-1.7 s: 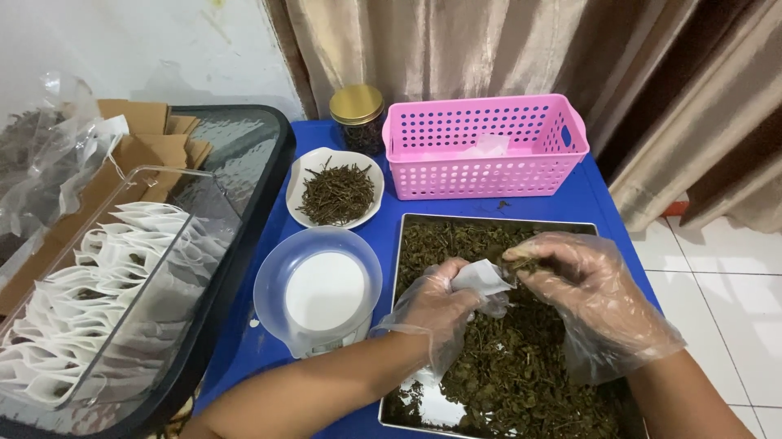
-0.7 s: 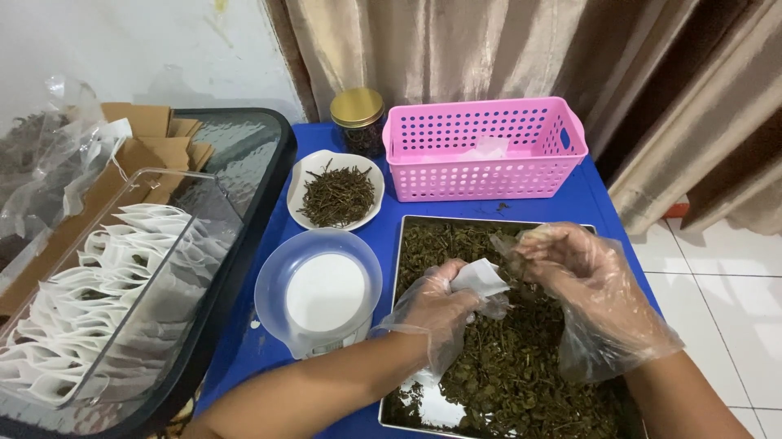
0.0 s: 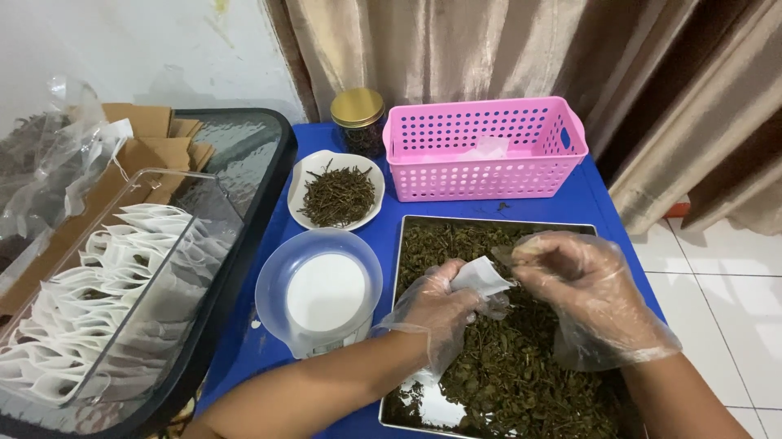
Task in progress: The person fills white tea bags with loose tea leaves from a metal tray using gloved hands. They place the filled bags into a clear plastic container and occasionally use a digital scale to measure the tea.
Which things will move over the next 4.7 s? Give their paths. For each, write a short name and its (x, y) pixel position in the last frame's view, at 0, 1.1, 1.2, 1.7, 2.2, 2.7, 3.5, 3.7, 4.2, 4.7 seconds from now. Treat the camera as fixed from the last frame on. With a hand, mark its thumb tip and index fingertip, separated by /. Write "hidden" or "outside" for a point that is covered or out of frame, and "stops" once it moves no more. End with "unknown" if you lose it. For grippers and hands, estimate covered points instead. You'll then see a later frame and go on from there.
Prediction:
white tea bag: (481, 278) (480, 278) (480, 280) (480, 277) (479, 276) (468, 258) (470, 260) (466, 257) (469, 260) (485, 274)
left hand: (479, 303)/(469, 260) (478, 301)/(474, 263) (478, 302)/(470, 262) (476, 300)/(455, 257) (475, 295)/(456, 258) (463, 277)/(468, 253) (466, 283)/(472, 257) (464, 280)/(467, 254) (461, 279)/(462, 262) (482, 296)/(493, 266)
right hand: (521, 280)/(518, 263) (549, 255)/(555, 240) (556, 250)/(564, 238) (514, 283)/(512, 268) (543, 257)/(544, 246) (514, 273)/(503, 260) (509, 347)/(485, 332) (511, 319)/(494, 302) (508, 393)/(474, 388) (555, 245)/(544, 230)

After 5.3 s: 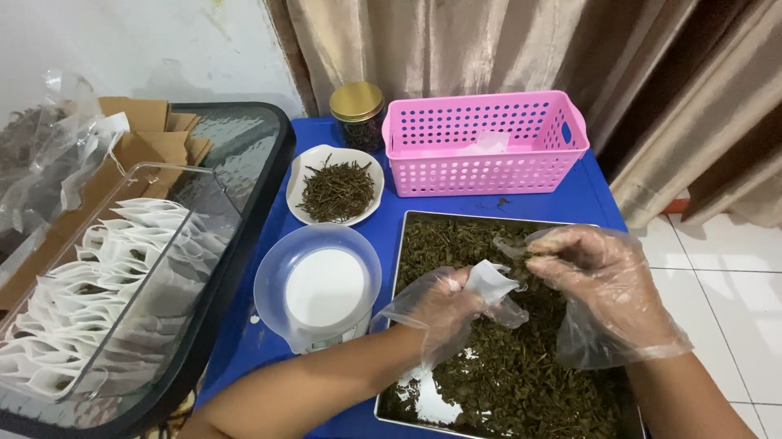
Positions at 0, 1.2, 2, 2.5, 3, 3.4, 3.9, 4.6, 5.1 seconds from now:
left hand: (484, 306)/(500, 274) (483, 307)/(499, 276) (489, 301)/(501, 281) (502, 292)/(497, 275) (478, 275)/(483, 275) (480, 285)/(484, 277) (476, 285)/(482, 272) (479, 281)/(486, 277) (469, 269)/(476, 264)
right hand: (537, 271)/(541, 252) (520, 276)/(510, 263) (530, 269)/(526, 250) (509, 288)/(490, 279) (515, 274)/(508, 260) (510, 290)/(506, 285) (510, 295)/(493, 281) (513, 286)/(508, 281) (499, 295)/(491, 271)

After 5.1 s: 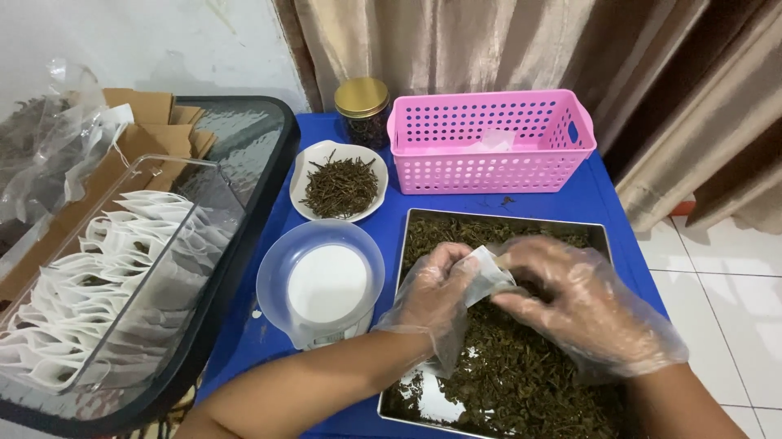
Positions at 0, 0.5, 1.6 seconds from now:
white tea bag: (485, 274) (494, 282) (517, 271)
left hand: (471, 267)/(477, 262) (482, 279)/(480, 273) (511, 340)/(509, 306)
right hand: (501, 293)/(493, 269) (512, 284)/(500, 265) (529, 260)/(525, 256)

